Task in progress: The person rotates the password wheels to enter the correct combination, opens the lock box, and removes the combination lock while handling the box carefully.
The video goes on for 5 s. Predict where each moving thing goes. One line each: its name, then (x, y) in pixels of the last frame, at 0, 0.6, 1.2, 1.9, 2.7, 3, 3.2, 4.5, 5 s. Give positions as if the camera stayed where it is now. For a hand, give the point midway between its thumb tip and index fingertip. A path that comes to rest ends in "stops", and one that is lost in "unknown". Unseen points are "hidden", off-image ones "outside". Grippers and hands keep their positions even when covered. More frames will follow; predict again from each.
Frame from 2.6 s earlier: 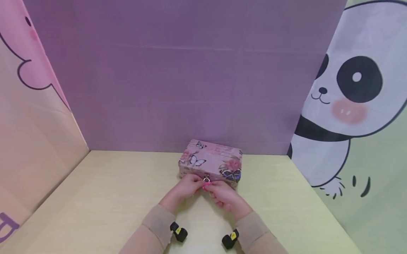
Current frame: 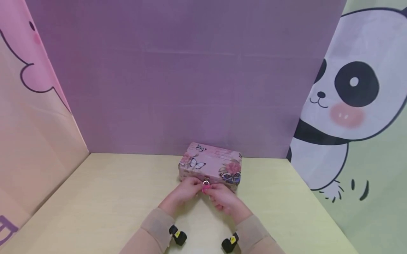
right hand: (204, 191) (205, 191) (209, 190) (214, 191) (206, 191) (206, 191) (206, 191) (207, 190) (210, 190)

